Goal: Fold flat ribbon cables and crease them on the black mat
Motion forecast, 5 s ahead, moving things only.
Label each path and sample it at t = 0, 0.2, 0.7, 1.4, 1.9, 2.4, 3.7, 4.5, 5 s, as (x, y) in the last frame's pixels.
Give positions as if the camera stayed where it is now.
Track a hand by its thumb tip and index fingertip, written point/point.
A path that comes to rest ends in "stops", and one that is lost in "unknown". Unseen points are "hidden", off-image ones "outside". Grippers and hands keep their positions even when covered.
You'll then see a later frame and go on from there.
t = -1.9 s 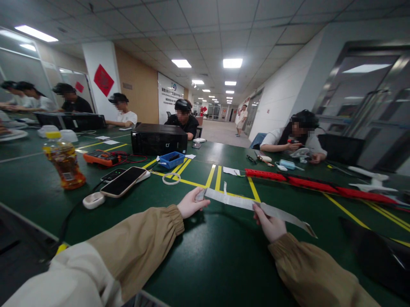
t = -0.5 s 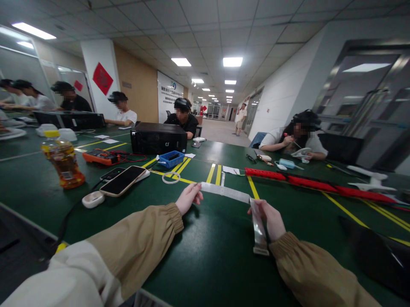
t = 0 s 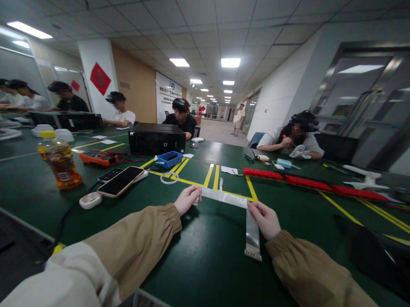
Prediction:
white flat ribbon cable: (244, 203) (242, 205) (237, 210) (236, 210) (238, 214) (241, 215) (242, 219) stops
black mat: (379, 256) (379, 256) (379, 256) (379, 256) (379, 256) (379, 256) hidden (337, 217) (259, 204)
left hand: (203, 188)/(201, 195) (202, 189)/(199, 194) (202, 189)/(198, 194) (209, 204)/(211, 197) (214, 213)/(215, 201) (214, 215)/(217, 203) (213, 218)/(221, 211) (213, 218)/(222, 209) (214, 216)/(222, 208)
right hand: (247, 204)/(248, 211) (246, 205)/(249, 216) (238, 214)/(241, 219) (237, 209)/(239, 216) (240, 207)/(242, 221) (249, 205)/(248, 217) unknown

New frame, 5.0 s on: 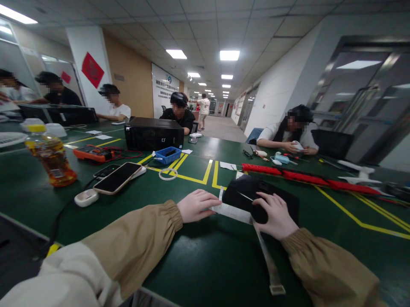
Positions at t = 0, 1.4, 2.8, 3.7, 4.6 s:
white flat ribbon cable: (245, 217) (233, 218) (245, 227) (248, 227) (249, 228)
black mat: (259, 200) (248, 212) (246, 214) stops
left hand: (215, 212)/(222, 203) (222, 215)/(227, 210) (224, 224)/(228, 212) (221, 225)/(226, 225) (221, 225)/(224, 224)
right hand: (254, 221)/(254, 205) (232, 210)/(226, 203) (234, 204)/(227, 200) (245, 201)/(244, 198) (247, 199)/(246, 198)

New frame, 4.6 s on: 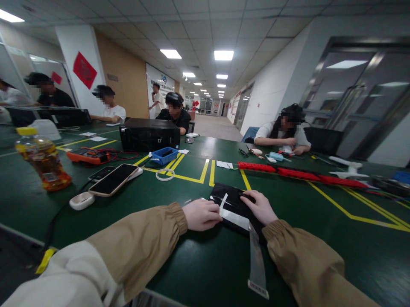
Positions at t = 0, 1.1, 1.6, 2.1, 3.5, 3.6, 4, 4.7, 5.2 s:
white flat ribbon cable: (244, 223) (303, 208) hidden hidden (320, 219) stops
black mat: (241, 210) (311, 200) hidden hidden (345, 235) stops
left hand: (218, 222)/(221, 221) (215, 222)/(222, 220) (215, 222)/(222, 220) (216, 221)/(222, 220) (215, 218)/(222, 213) stops
right hand: (243, 197)/(242, 195) (322, 196)/(329, 197) unknown

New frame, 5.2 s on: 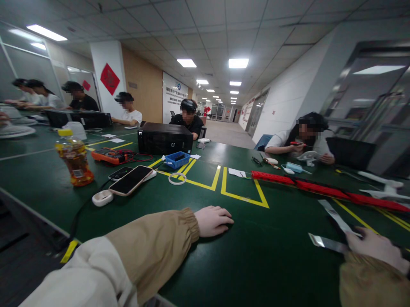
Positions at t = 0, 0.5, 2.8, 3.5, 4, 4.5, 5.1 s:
white flat ribbon cable: (347, 233) (352, 233) (386, 233) (305, 216) (274, 210) (254, 218) (262, 208)
left hand: (228, 230)/(234, 224) (228, 230)/(235, 224) (227, 230)/(235, 225) (228, 230)/(235, 224) (230, 223)/(233, 211) (221, 196)/(223, 219) (218, 192)/(224, 212)
right hand: (345, 226)/(353, 229) (351, 232)/(354, 235) (363, 231)/(384, 225) unknown

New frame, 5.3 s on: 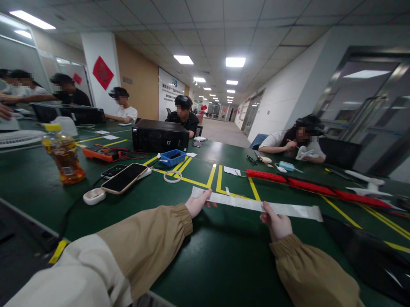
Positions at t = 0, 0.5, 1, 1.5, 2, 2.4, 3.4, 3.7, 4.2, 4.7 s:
white flat ribbon cable: (256, 206) (257, 205) (257, 205) (260, 205) (253, 203) (246, 199) (241, 217) stops
left hand: (213, 189)/(216, 204) (210, 188)/(208, 193) (208, 182)/(209, 191) (207, 181)/(214, 194) (214, 189)/(210, 195) (206, 185)/(204, 190) (218, 208)/(213, 207) (218, 219)/(215, 208) stops
right hand: (262, 202)/(265, 210) (262, 202)/(263, 212) (263, 201)/(264, 211) (265, 201)/(264, 212) (260, 203)/(258, 212) (258, 209)/(250, 198) (241, 217)/(250, 229) stops

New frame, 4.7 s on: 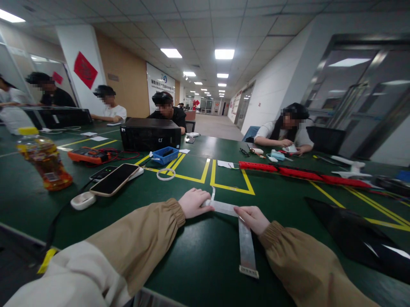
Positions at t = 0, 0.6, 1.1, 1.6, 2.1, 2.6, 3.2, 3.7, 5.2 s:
white flat ribbon cable: (233, 210) (233, 210) (235, 215) (237, 212) (238, 207) (239, 211) (244, 223) (246, 228) (244, 234)
black mat: (357, 235) (357, 235) (357, 235) (357, 235) (359, 231) (358, 228) (300, 190) (239, 215) (243, 217)
left hand: (214, 209)/(209, 203) (214, 212)/(209, 203) (214, 214)/(207, 202) (214, 213)/(208, 201) (217, 209)/(210, 200) (218, 210)/(212, 199) (220, 219)/(219, 204) (221, 221)/(224, 200) (221, 227)/(223, 211)

